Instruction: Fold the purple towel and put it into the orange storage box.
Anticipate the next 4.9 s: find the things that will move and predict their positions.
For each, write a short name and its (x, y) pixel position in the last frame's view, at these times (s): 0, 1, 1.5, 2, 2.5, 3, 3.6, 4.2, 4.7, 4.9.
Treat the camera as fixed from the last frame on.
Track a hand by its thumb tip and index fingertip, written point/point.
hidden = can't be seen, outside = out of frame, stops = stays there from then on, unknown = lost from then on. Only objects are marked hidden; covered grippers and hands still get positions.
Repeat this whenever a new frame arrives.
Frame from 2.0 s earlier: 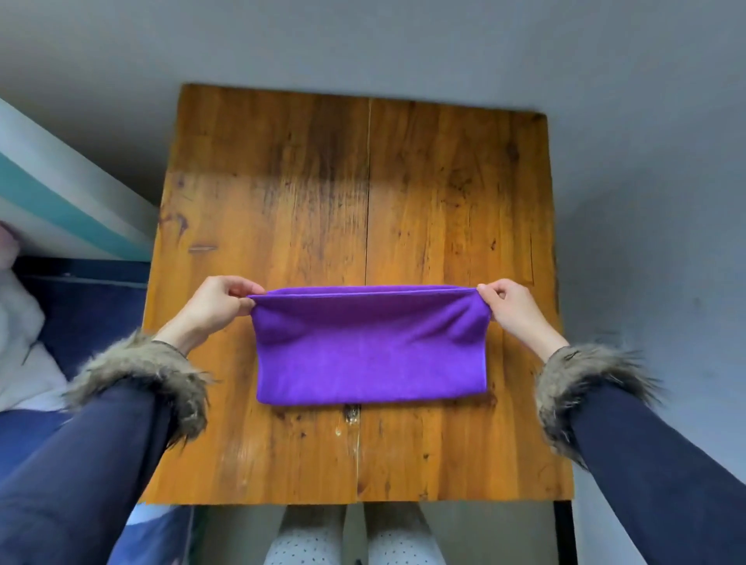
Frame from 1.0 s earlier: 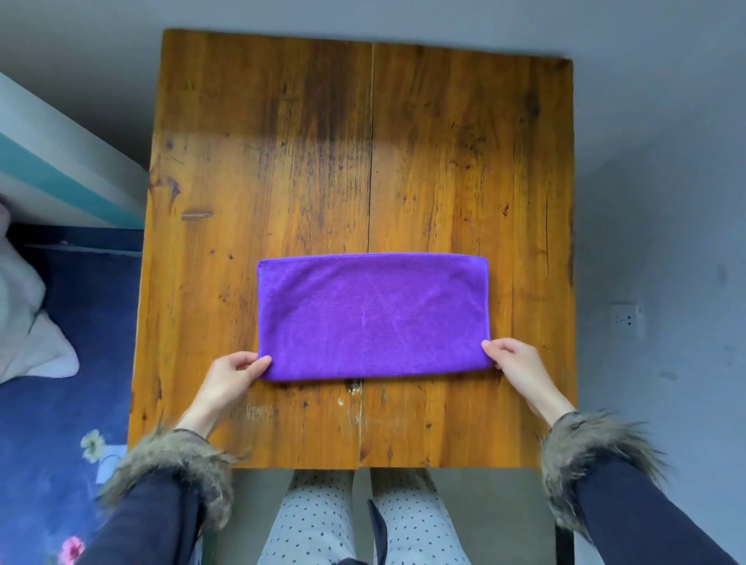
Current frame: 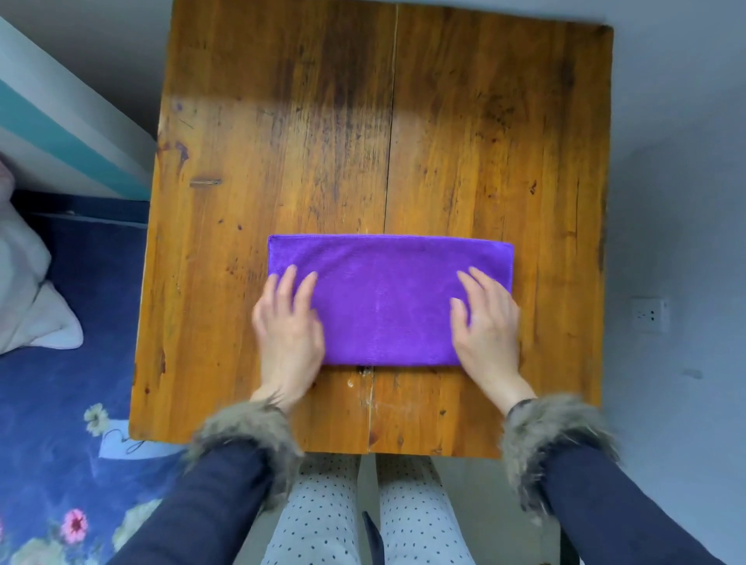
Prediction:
purple towel: (390, 299) (396, 299) (398, 300) (468, 304) (459, 297) (465, 300) (465, 300) (460, 301) (442, 329) (384, 379)
left hand: (310, 315)/(309, 277) (290, 275)/(272, 287) (292, 286)/(296, 281) (479, 292)/(473, 273) (505, 302)/(503, 278) (435, 292)/(450, 262) (446, 289)/(451, 255) (404, 291)/(396, 292) (393, 331)/(390, 329) (333, 387)/(330, 374)
right hand: (457, 297)/(461, 274) (367, 307)/(369, 270) (366, 306)/(368, 268) (520, 324)/(505, 316) (531, 326)/(510, 324) (484, 307)/(483, 274) (470, 289)/(472, 254) (500, 291)/(508, 290) (479, 310)/(473, 305) (430, 340)/(419, 337)

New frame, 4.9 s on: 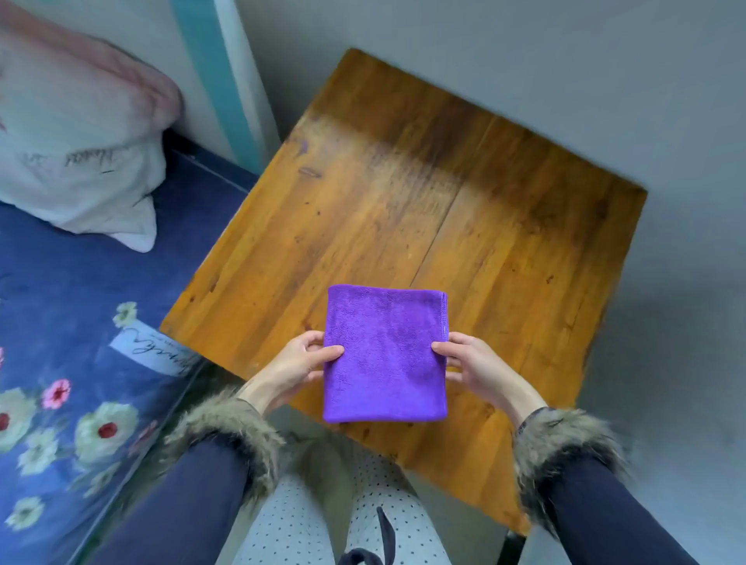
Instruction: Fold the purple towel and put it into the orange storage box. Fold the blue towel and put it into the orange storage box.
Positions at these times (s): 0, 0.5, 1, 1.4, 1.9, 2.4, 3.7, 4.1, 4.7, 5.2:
purple towel: (386, 354) (40, 500) outside outside outside outside outside stops
left hand: (342, 350)/(342, 342) outside/(5, 509) outside outside outside outside outside unknown
right hand: (430, 346)/(422, 342) (108, 428)/(102, 434) outside outside outside outside outside unknown

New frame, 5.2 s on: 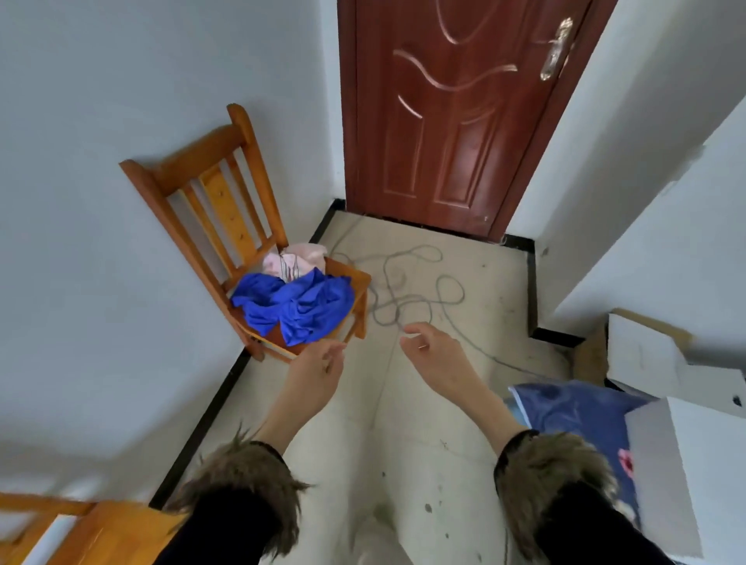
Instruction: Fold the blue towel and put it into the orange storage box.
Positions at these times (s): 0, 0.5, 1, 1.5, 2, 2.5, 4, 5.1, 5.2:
blue towel: (295, 304) (295, 304) (295, 304) (294, 300) (293, 266) (273, 230) hidden hidden hidden
left hand: (337, 353)/(343, 348) (301, 298)/(304, 295) (303, 300)/(298, 296) (300, 298)/(300, 302) (290, 228)/(291, 225) (206, 193)/(212, 190) unknown
right hand: (402, 336)/(400, 327) (335, 263)/(334, 264) (326, 267)/(324, 269) (323, 280)/(321, 279) (308, 254)/(310, 255) (285, 202)/(286, 203) unknown

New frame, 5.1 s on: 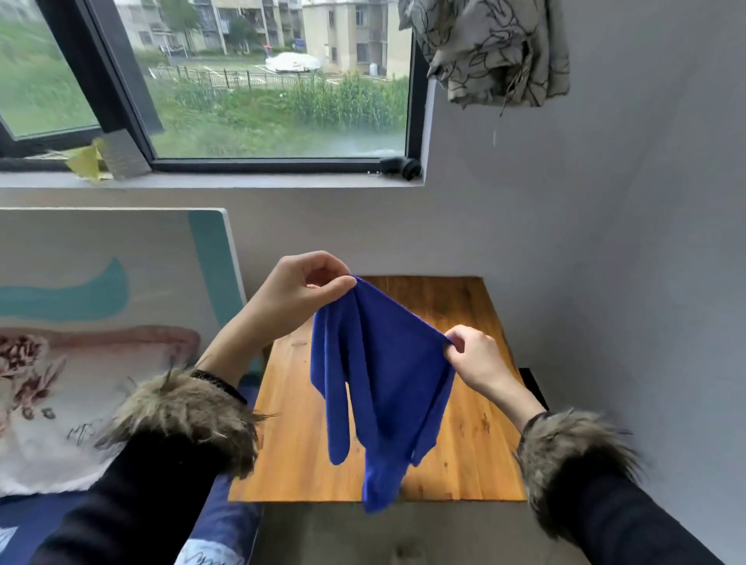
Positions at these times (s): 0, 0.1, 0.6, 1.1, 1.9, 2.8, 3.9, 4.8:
blue towel: (380, 375) (389, 348) (400, 258) (397, 280) (402, 371) (396, 367) (370, 363) (372, 371)
left hand: (353, 279)/(355, 283) (351, 252)/(354, 255) (338, 198)/(337, 198) (343, 291)/(342, 291) (351, 394)/(350, 389) (267, 426)/(258, 430) (276, 334)/(273, 326) (293, 390)/(282, 386)
right hand: (447, 343)/(440, 348) (455, 315)/(447, 318) (483, 218)/(471, 216) (472, 282)/(459, 282) (427, 388)/(429, 377) (401, 387)/(407, 369) (364, 374)/(368, 349) (348, 381)/(362, 354)

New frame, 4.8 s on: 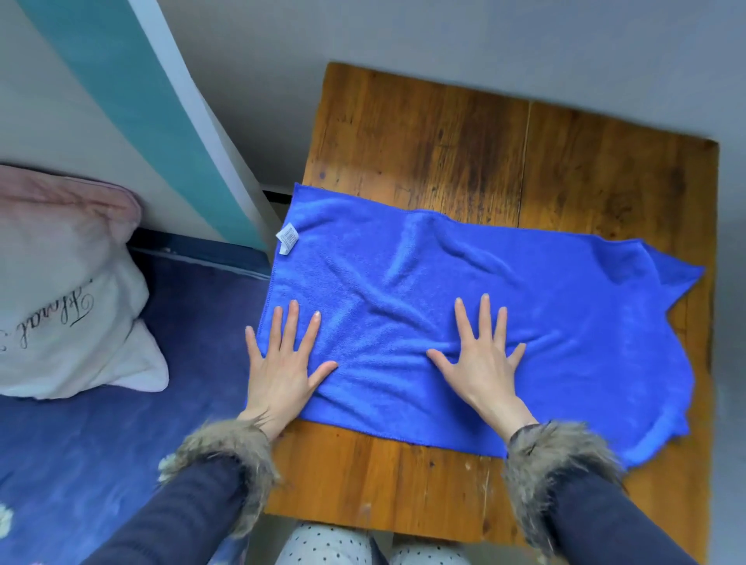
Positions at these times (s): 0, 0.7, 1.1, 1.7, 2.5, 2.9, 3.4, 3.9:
blue towel: (472, 326) (472, 326) (472, 326) (472, 326) (499, 345) (499, 342) (509, 340) (520, 338)
left hand: (332, 353)/(309, 320) (418, 304)/(412, 263) (437, 290)/(432, 243) (580, 419)/(591, 364) (578, 424)/(593, 361) (590, 413)/(599, 354) (648, 358)/(647, 314) (647, 401)/(641, 359)
right hand: (429, 348)/(460, 298) (481, 298)/(509, 261) (503, 289)/(533, 255) (686, 412)/(673, 400) (725, 436)/(732, 456) (724, 443)/(709, 450) (722, 314)/(710, 317) (716, 396)/(699, 400)

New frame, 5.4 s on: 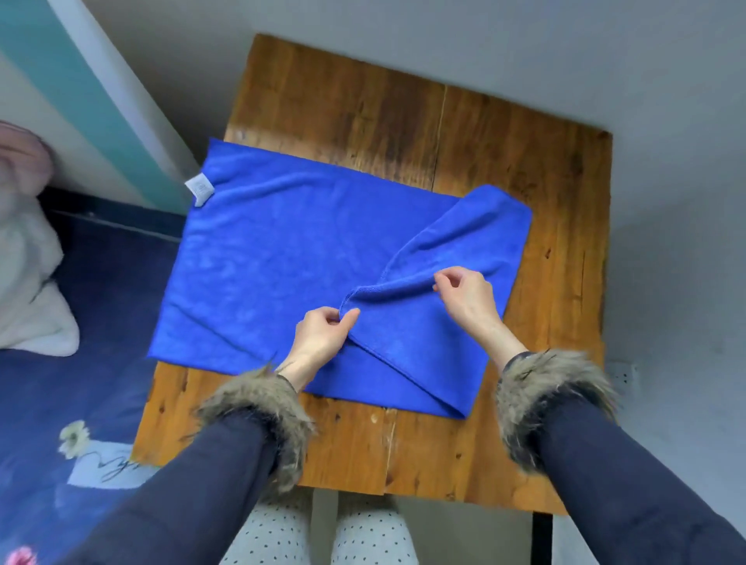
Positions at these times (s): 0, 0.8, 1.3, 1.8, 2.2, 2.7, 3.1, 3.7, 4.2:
blue towel: (350, 280) (347, 280) (353, 285) (316, 283) (284, 277) (283, 273) (282, 272) (283, 268) (472, 189)
left hand: (355, 309)/(347, 329) (344, 316)/(346, 324) (345, 325)/(347, 327) (163, 349)/(170, 350) (116, 348)/(116, 354) (153, 338)/(159, 339) (144, 342)/(157, 335) (111, 298)/(107, 290) (164, 89)/(177, 69)
right hand: (440, 276)/(431, 281) (480, 189)/(472, 197) (454, 176)/(447, 187) (309, 147)/(307, 160) (243, 90)/(236, 92) (220, 134)/(225, 140) (212, 140)/(220, 153) (325, 56)/(318, 67) outside

